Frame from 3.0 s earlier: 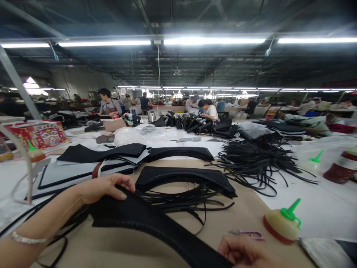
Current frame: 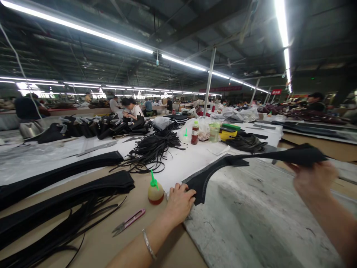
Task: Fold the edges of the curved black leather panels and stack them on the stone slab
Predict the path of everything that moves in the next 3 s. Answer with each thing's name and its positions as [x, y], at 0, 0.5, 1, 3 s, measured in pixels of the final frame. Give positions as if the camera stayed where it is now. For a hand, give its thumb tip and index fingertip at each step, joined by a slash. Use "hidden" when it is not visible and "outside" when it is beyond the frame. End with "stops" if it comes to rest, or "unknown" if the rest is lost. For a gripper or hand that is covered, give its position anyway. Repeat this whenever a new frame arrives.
curved black leather panel: [268, 156] [254, 187] outside outside
left hand: [194, 198]/[197, 194] [200, 202]/[201, 196] [137, 255]/[140, 235] unknown

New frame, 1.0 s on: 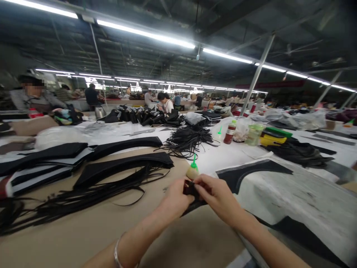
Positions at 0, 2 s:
curved black leather panel: [262, 224] [107, 246]
left hand: [198, 200]/[197, 191] outside
right hand: [196, 184]/[194, 188] [121, 212]/[117, 204]

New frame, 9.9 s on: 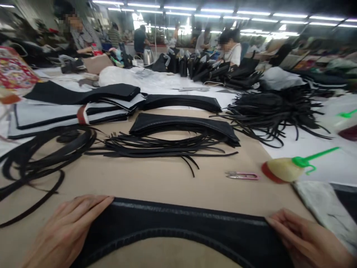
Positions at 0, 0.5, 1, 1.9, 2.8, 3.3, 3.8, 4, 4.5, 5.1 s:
curved black leather panel: [181, 222] [180, 222] [168, 221] [172, 221] [175, 222] [183, 229] [155, 226] [154, 225] [156, 220] [156, 224]
right hand: [270, 219]/[279, 235] [272, 216]/[278, 221] [230, 225]/[203, 216] [203, 230]/[180, 214] [212, 233]/[187, 216] [236, 242]/[205, 221] unknown

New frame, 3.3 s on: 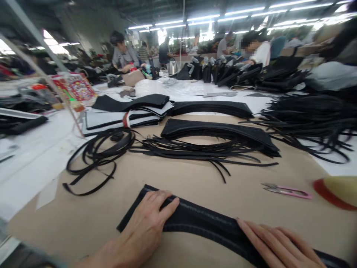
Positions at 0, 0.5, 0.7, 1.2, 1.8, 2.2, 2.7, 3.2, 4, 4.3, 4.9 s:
curved black leather panel: [215, 229] [189, 220] [188, 219] [189, 216] [188, 219] [189, 217] [186, 216] [186, 218] [185, 216] stops
left hand: [156, 208]/[176, 202] [138, 199]/[154, 193] [142, 202]/[157, 194] [146, 204]/[159, 198] [148, 206]/[158, 199] [148, 207]/[158, 200] [147, 209]/[157, 201] stops

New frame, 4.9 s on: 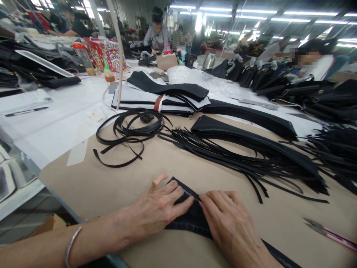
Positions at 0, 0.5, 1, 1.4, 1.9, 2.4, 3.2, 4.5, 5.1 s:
curved black leather panel: [226, 227] [233, 232] [231, 233] [234, 233] [235, 235] [232, 233] [230, 233] [226, 232] [226, 232]
left hand: [179, 204]/[193, 200] [177, 203]/[193, 199] [174, 198]/[191, 198] [161, 190]/[175, 192] [179, 194]/[196, 194] [175, 196]/[192, 193] [175, 197]/[197, 197] [168, 178]/[175, 182] [172, 177]/[175, 185]
right hand: [207, 201]/[202, 209] [223, 218]/[208, 207] [224, 226]/[207, 208] [229, 222]/[208, 205] [220, 211]/[212, 211] [219, 208]/[212, 212] [216, 217]/[204, 206] [193, 195]/[193, 195] [195, 195]/[189, 197]

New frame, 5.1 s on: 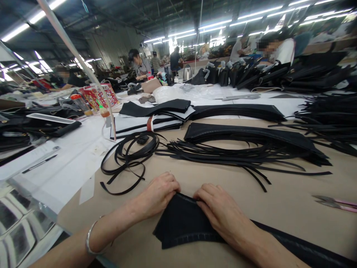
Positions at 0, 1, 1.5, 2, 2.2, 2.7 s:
curved black leather panel: [235, 231] [235, 230] [234, 232] [230, 225] [228, 224] [225, 224]
left hand: [175, 189]/[179, 196] [169, 195]/[177, 192] [181, 203]/[193, 203] [184, 206]/[199, 204] [183, 207]/[201, 205] [203, 214]/[218, 209]
right hand: [200, 201]/[195, 204] [206, 213]/[195, 209] [205, 211]/[196, 206] [225, 217]/[217, 216] [226, 219]/[216, 214] [227, 220]/[219, 215]

